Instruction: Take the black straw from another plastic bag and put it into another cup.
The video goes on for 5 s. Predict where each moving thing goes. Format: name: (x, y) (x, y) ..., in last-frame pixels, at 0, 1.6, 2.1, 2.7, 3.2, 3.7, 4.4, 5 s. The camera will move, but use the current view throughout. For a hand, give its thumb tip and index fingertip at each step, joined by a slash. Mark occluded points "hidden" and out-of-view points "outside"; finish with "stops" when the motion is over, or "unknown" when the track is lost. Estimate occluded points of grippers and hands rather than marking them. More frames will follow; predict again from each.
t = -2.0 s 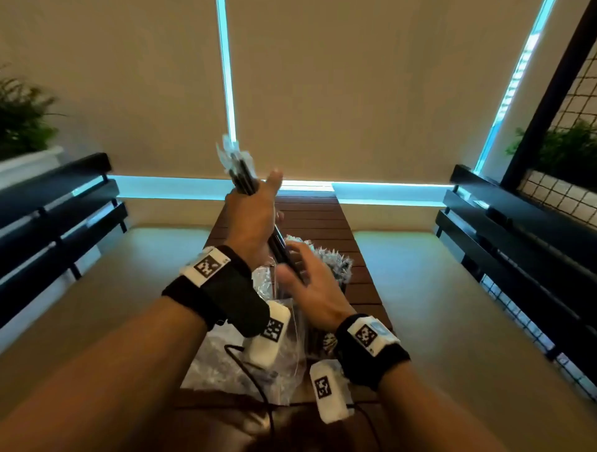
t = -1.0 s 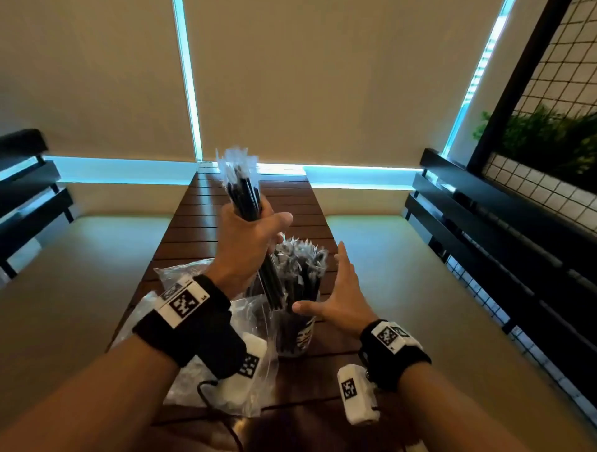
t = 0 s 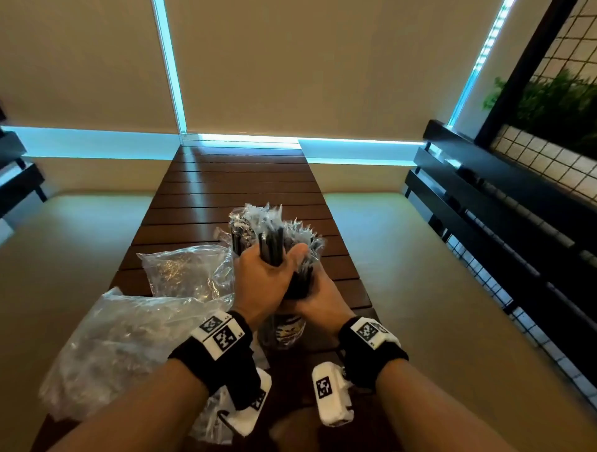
bundle of wrapped black straws: hidden hidden hidden (168, 333) (243, 188) (215, 180) (238, 145) (241, 226)
large frosted plastic bag: (140, 349) (159, 363) (168, 361) (157, 365) (188, 337) (171, 384) stops
left hand: (306, 245)/(290, 263) (116, 341)/(111, 339) (108, 370)/(111, 374) (84, 375)/(79, 380) (108, 357)/(79, 332) (193, 66)/(168, 59) outside (209, 109)/(217, 144)
right hand: (274, 307)/(289, 261) (182, 409)/(188, 390) (181, 417)/(194, 396) (189, 350)/(203, 348) (267, 242)/(271, 249) (233, 244)/(243, 244) (315, 203)/(264, 208) (270, 306)/(290, 262)

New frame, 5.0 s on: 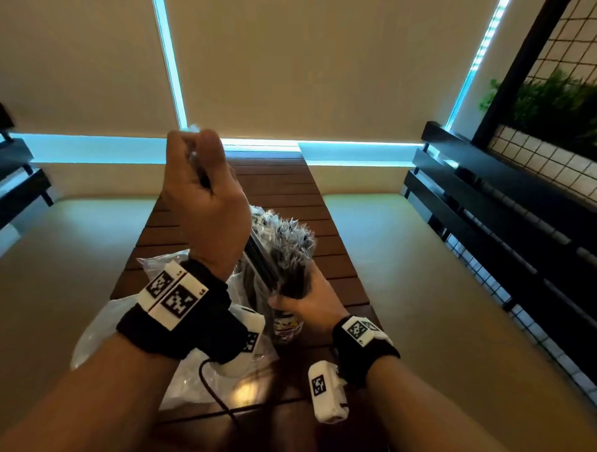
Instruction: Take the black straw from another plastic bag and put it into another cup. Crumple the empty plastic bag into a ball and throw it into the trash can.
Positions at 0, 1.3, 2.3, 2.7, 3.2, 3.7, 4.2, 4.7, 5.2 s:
large frosted plastic bag: (177, 373) (177, 373) (139, 393) (53, 345) outside (56, 195) (69, 277) (100, 259) (89, 238)
left hand: (208, 120)/(216, 150) (324, 238)/(306, 203) (156, 321)/(168, 304) (86, 315)/(110, 223) (27, 192)/(42, 177) (38, 209)/(48, 174) outside/(124, 204) (66, 275)/(33, 193) (132, 228)/(130, 217)
right hand: (268, 303)/(288, 260) (271, 295)/(301, 250) (164, 297)/(189, 303) (130, 258)/(82, 243) (115, 238)/(182, 189) (178, 215)/(168, 168) (210, 173)/(211, 179) (215, 224)/(217, 206) (190, 179)/(240, 160)

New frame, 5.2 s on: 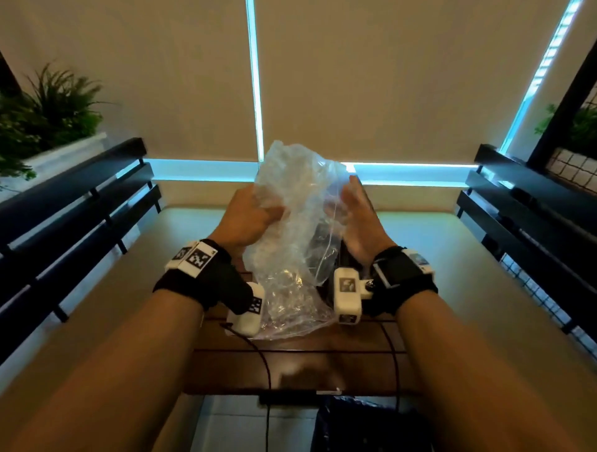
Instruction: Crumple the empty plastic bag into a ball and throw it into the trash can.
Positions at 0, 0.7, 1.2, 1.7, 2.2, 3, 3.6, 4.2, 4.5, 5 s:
large frosted plastic bag: (297, 205) (306, 208) (312, 211) (313, 233) (303, 246) (318, 274) (310, 303) (308, 275) (296, 287) (307, 296)
clear crinkled plastic bag: (289, 303) (289, 303) (289, 303) (289, 303) (289, 303) (284, 301) (274, 294) (250, 245) (248, 242) (245, 253)
left hand: (287, 210)/(286, 205) (295, 211)/(300, 209) (297, 203)/(304, 204) (307, 235)/(308, 229) (284, 213)/(292, 230) (267, 297)/(255, 310) (268, 313)/(268, 319) (228, 273)/(242, 263) (219, 240)/(225, 223) (243, 250)/(248, 219)
right hand: (331, 184)/(335, 178) (305, 204)/(310, 199) (297, 217)/(335, 185) (325, 219)/(326, 221) (315, 237)/(314, 228) (327, 253)/(327, 247) (319, 276)/(316, 261) (286, 237)/(301, 226) (273, 243)/(274, 245) (285, 244)/(278, 236)

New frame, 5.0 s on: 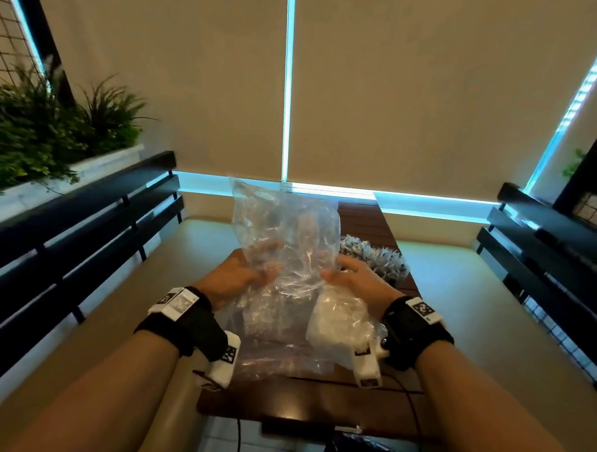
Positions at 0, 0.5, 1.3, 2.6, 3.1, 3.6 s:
large frosted plastic bag: (340, 324) (352, 304) (336, 324) (334, 306) (344, 298) (393, 262)
clear crinkled plastic bag: (285, 275) (293, 301) (281, 276) (320, 238) (322, 235) (358, 254)
left hand: (280, 271)/(287, 242) (264, 236)/(288, 246) (291, 267)/(301, 243) (308, 238)/(304, 231) (314, 226)/(312, 211) (379, 254)/(365, 235)
right hand: (322, 269)/(315, 260) (347, 262)/(333, 259) (304, 268)/(296, 270) (325, 236)/(329, 257) (346, 235)/(344, 232) (419, 211)/(398, 226)

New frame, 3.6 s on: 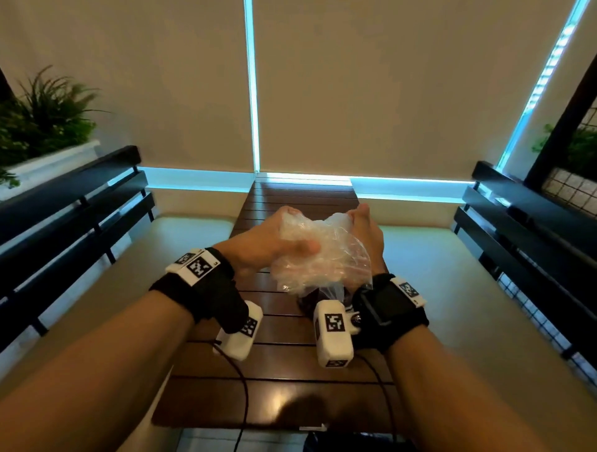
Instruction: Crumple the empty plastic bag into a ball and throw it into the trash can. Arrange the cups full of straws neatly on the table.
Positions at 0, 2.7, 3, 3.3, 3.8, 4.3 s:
labelled clear cup of straws: (342, 269) (342, 269) (342, 269) (330, 279) (347, 269) (341, 246)
plain clear cup of straws: (312, 270) (312, 270) (312, 270) (312, 270) (314, 263) (286, 255)

